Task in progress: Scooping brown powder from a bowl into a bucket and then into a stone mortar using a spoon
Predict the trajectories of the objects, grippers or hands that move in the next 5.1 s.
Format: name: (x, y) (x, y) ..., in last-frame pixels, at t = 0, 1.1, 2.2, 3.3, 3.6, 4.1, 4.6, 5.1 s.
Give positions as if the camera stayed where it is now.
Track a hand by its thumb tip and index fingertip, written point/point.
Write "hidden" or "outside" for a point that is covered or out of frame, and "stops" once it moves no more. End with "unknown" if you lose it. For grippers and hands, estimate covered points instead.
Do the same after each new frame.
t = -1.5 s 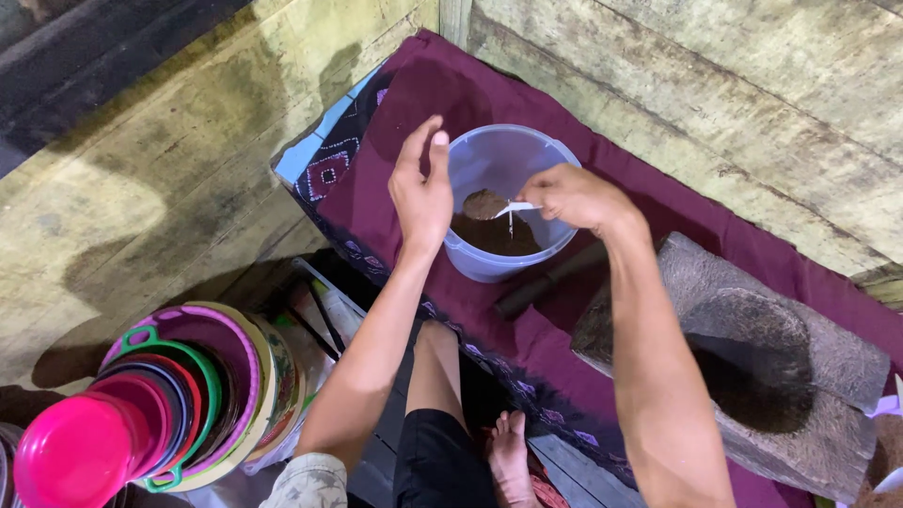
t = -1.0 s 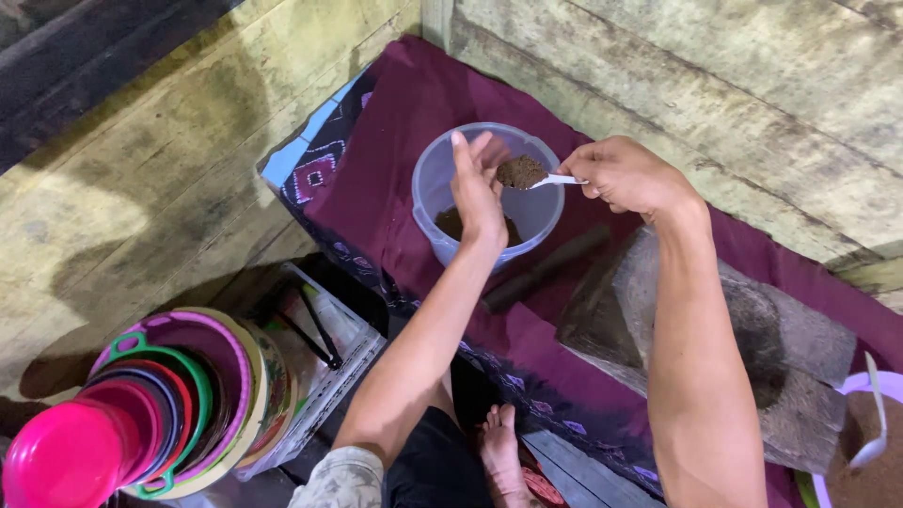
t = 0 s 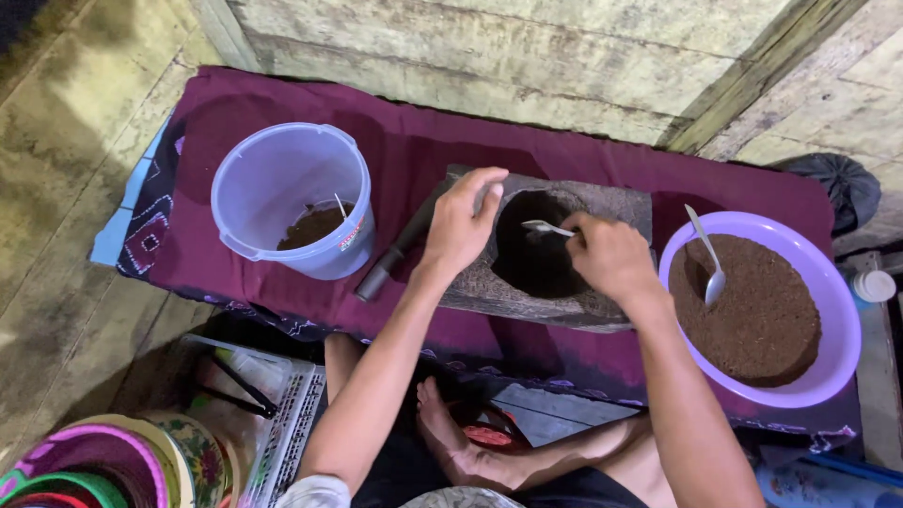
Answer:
white plastic spoon: (547, 227) (543, 217) (546, 217) (447, 129) (298, 193) hidden hidden hidden
translucent blue plastic bucket: (293, 200) (293, 200) (293, 200) (293, 200) (309, 200) (279, 220) (288, 222) (295, 222)
left hand: (499, 188)/(507, 169) (480, 219)/(486, 183) (469, 227)/(483, 187) (242, 180)/(212, 157) (228, 202)/(222, 178) (209, 195)/(210, 161) (217, 205)/(225, 178) (216, 209)/(224, 182)
right hand: (574, 241)/(571, 230) (564, 231)/(561, 231) (567, 230)/(564, 226) (473, 125)/(465, 117) (320, 185)/(317, 184) (320, 207)/(306, 181) (323, 220)/(309, 188) (315, 228)/(285, 198)

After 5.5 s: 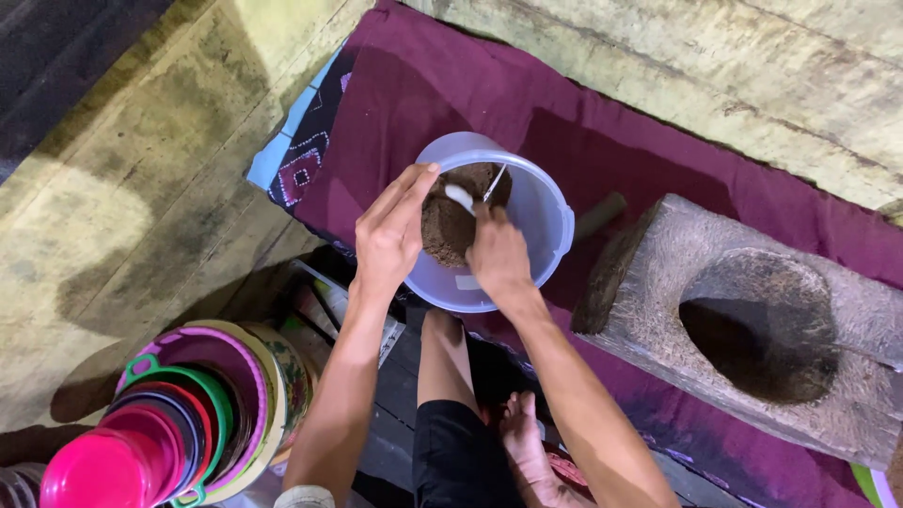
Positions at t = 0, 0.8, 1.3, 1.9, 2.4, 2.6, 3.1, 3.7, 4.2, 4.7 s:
white plastic spoon: (463, 199) (453, 232) (452, 229) (459, 232) (462, 227) (466, 229) (486, 210) (490, 186) (512, 170) (568, 187)
translucent blue plastic bucket: (484, 222) (490, 210) (485, 189) (488, 185) (495, 183) (496, 184) (488, 181) (478, 180) stops
left hand: (416, 188)/(440, 166) (418, 174)/(438, 152) (404, 162)/(413, 132) (415, 158)/(419, 130) (418, 153)/(424, 125) (422, 154)/(428, 125) (413, 155)/(417, 131) (405, 141)/(407, 126) (391, 105)/(436, 96) (481, 124)/(541, 122)
right hand: (483, 245)/(479, 210) (459, 251)/(461, 242) (468, 247)/(464, 242) (474, 232)/(470, 231) (473, 226)/(473, 216) (476, 225)/(473, 220) (500, 206)/(494, 207) (508, 183)/(501, 188) (534, 166)/(524, 170) (596, 187)/(583, 193)

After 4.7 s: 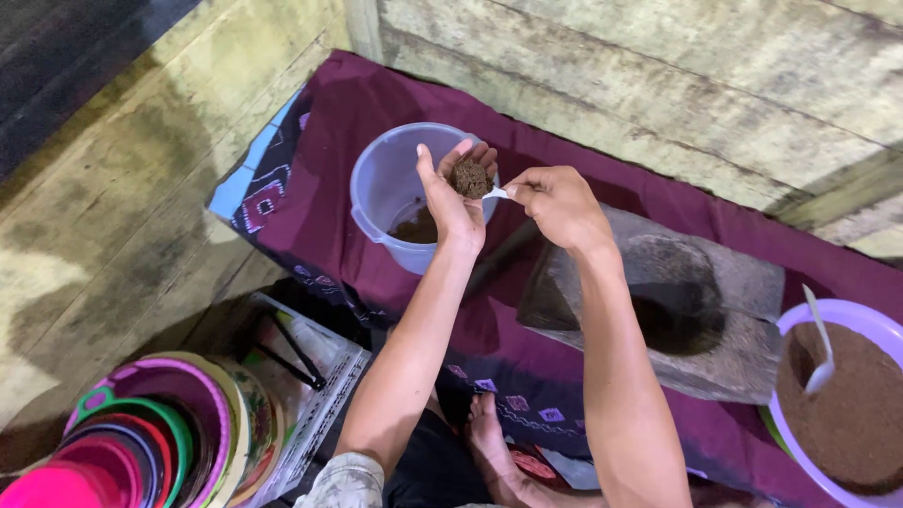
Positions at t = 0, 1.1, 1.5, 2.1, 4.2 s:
white plastic spoon: (494, 192) (707, 282) (685, 302) (663, 301) (819, 374)
left hand: (419, 145)/(470, 143) (651, 199)/(672, 222) (647, 212)/(661, 223) (637, 210)/(654, 230) (856, 235)/(846, 166)
right hand: (515, 190)/(506, 196) (716, 303)/(709, 293) (702, 315)/(694, 308) (682, 307)/(680, 312) (813, 272)/(782, 220)

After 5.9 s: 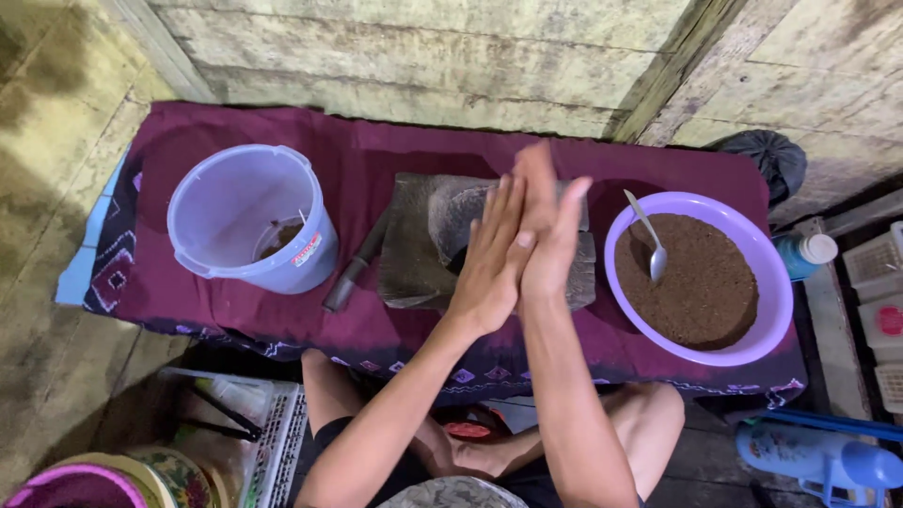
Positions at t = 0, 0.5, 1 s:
left hand: (516, 221)/(499, 173) (497, 177)/(495, 113) (482, 203)/(504, 153)
right hand: (587, 193)/(538, 147) (535, 219)/(504, 179) (575, 185)/(536, 120)

